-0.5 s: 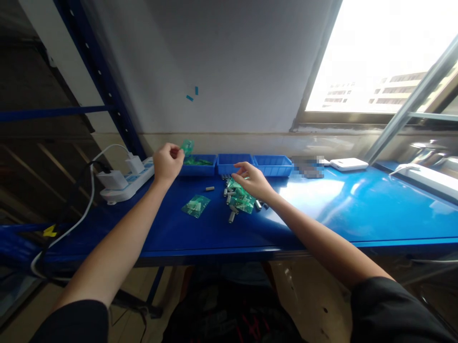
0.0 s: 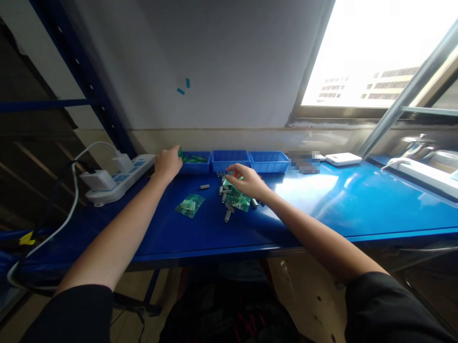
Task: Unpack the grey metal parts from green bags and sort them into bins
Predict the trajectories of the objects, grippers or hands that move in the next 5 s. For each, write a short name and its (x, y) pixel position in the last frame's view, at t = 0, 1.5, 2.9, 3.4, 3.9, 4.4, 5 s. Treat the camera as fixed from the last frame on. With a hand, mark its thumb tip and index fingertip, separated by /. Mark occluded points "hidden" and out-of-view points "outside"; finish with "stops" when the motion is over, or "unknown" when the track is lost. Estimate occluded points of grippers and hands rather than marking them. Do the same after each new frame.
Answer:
small green plastic bag: (239, 200) (243, 205) (226, 180) (226, 178) (226, 175) (225, 174) (224, 172)
left hand: (180, 158)/(180, 149) (208, 200)/(209, 193) (221, 182)/(228, 177) (224, 183)/(229, 180) (226, 173)/(219, 176) (220, 169)/(218, 176) (223, 169)/(218, 172)
right hand: (226, 177)/(226, 173) (239, 210)/(236, 200) (231, 179)/(233, 177) (230, 175)/(232, 175) (228, 171)/(232, 176) (232, 169)/(239, 177) (237, 176)/(230, 171)

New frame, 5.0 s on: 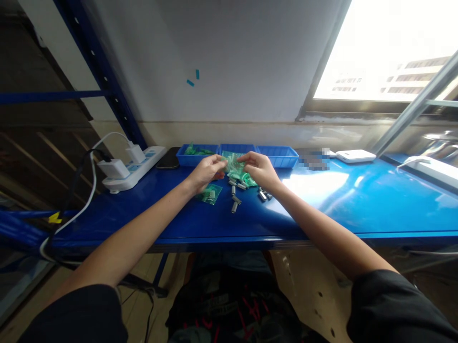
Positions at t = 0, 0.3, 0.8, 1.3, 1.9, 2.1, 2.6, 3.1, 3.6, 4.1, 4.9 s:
small green plastic bag: (233, 164) (233, 160) (238, 160) (194, 135) (197, 150) hidden hidden hidden hidden hidden hidden
small green plastic bag: hidden hidden (248, 177) (248, 177) (248, 177) (248, 177) (245, 175) (244, 172) (237, 167) (239, 167) (234, 161)
small green plastic bag: (209, 194) (209, 194) (209, 194) (209, 194) (209, 194) (209, 194) (219, 194) (223, 188) stops
left hand: (231, 161)/(226, 164) (231, 161)/(223, 160) (230, 162)/(231, 166) (193, 137)/(190, 137) (192, 149)/(188, 150) (200, 148)/(193, 152) (235, 179)/(233, 173) (231, 169)/(230, 173) (235, 166)/(232, 169) (235, 164)/(231, 164) (230, 164)/(228, 154)
right hand: (244, 168)/(238, 163) (242, 154)/(240, 171) (244, 162)/(241, 163) (244, 168)/(233, 161) (252, 166)/(248, 162) (251, 176)/(248, 166) (249, 171)/(246, 168) (249, 166)/(247, 166) (241, 162)/(243, 169) (244, 162)/(244, 167) (242, 163)/(236, 156)

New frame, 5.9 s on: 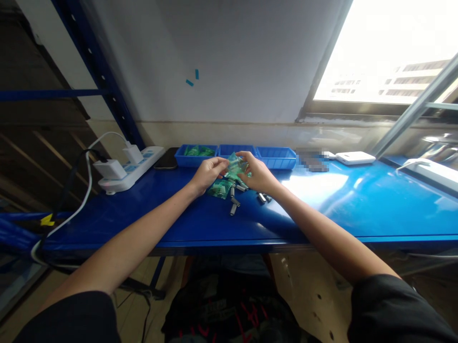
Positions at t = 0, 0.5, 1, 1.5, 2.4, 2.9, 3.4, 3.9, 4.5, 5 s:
small green plastic bag: (235, 166) (234, 164) (236, 163) (196, 140) hidden hidden hidden hidden hidden hidden
small green plastic bag: hidden hidden hidden (245, 178) (245, 178) (245, 168) (241, 168) (232, 159) (235, 164) (238, 164)
left hand: (231, 162)/(230, 165) (231, 166)/(224, 163) (235, 167)/(229, 155) (197, 142)/(196, 136) unknown
right hand: (241, 176)/(235, 156) (242, 164)/(242, 162) (238, 164)/(244, 153) (243, 165)/(242, 155) (251, 179)/(247, 165) (248, 169)/(251, 166) (239, 174)/(247, 169) (238, 172)/(242, 170) (243, 160)/(244, 155) (246, 163)/(248, 161)

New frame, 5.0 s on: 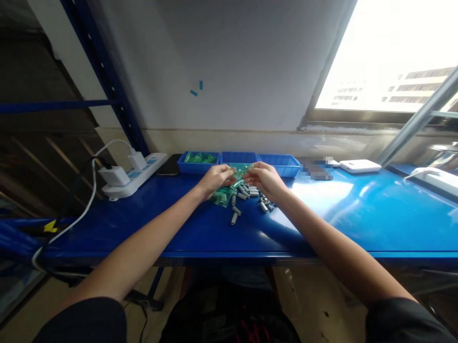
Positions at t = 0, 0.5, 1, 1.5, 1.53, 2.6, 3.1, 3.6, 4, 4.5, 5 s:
small green plastic bag: (240, 172) (240, 174) (237, 170) (237, 171) (236, 173) (191, 157) hidden hidden hidden hidden hidden
small green plastic bag: (222, 196) (222, 196) (222, 196) (222, 196) (222, 196) (222, 196) (220, 196) (232, 184) (233, 179) (238, 178) (235, 170)
left hand: (239, 171)/(233, 176) (234, 169)/(232, 172) (234, 170)/(233, 158) (239, 165)/(240, 176) (237, 164)/(239, 176) (193, 157)/(189, 159) (201, 155)/(198, 150) (227, 166)/(229, 166) (233, 168)/(235, 168) (244, 179)/(245, 174) (236, 166)/(237, 169)
right hand: (247, 171)/(249, 169) (252, 176)/(250, 171) (246, 164)/(245, 174) (244, 171)/(238, 171) (243, 172)/(236, 172) (243, 179)/(240, 175) (221, 202)/(222, 185) (233, 187)/(230, 177) (241, 181)/(238, 179) (242, 166)/(241, 175) (244, 177)/(233, 167)

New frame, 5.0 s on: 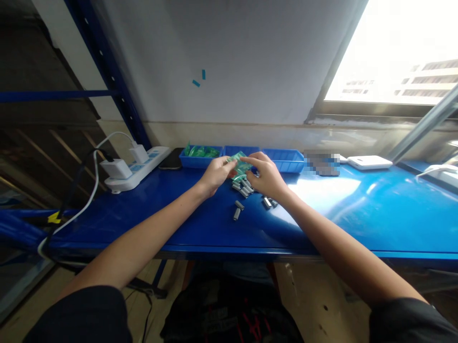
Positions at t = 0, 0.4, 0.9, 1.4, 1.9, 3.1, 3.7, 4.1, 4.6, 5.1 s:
small green plastic bag: (239, 164) (246, 167) (242, 160) (240, 159) (243, 163) (237, 163) (240, 162) (244, 167) (229, 159) hidden
left hand: (240, 160)/(241, 163) (236, 170)/(249, 165) (233, 150)/(241, 171) (239, 164)/(235, 162) (240, 158)/(240, 172) (237, 162)/(238, 167) (238, 157)/(240, 170) (240, 169)/(241, 167) (232, 155)/(232, 160) unknown
right hand: (248, 171)/(237, 161) (254, 158)/(253, 165) (252, 163)/(250, 162) (248, 163)/(249, 171) (248, 166)/(243, 166) (243, 174)/(235, 167) (248, 165)/(240, 163) (245, 160)/(242, 170) (241, 176)/(231, 163) (240, 176)/(238, 166)

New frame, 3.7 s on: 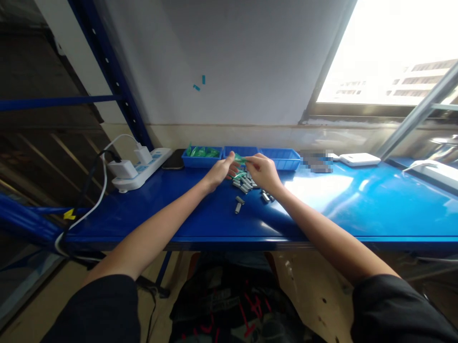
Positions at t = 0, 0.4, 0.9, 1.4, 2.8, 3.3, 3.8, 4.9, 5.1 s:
small green plastic bag: (240, 160) (243, 165) (229, 158) hidden hidden hidden hidden hidden hidden
small green plastic bag: (239, 172) (239, 172) (239, 172) (239, 172) (247, 165) (247, 167) (245, 164) (239, 165) (240, 165)
left hand: (238, 156)/(240, 168) (240, 167)/(241, 165) (232, 154)/(232, 159) unknown
right hand: (247, 163)/(240, 162) (245, 159)/(242, 168) (241, 173)/(231, 162) (240, 174)/(238, 164) (250, 159)/(249, 159) (250, 165)/(250, 163) (249, 160)/(248, 162) (250, 167)/(243, 168) (251, 169)/(242, 169)

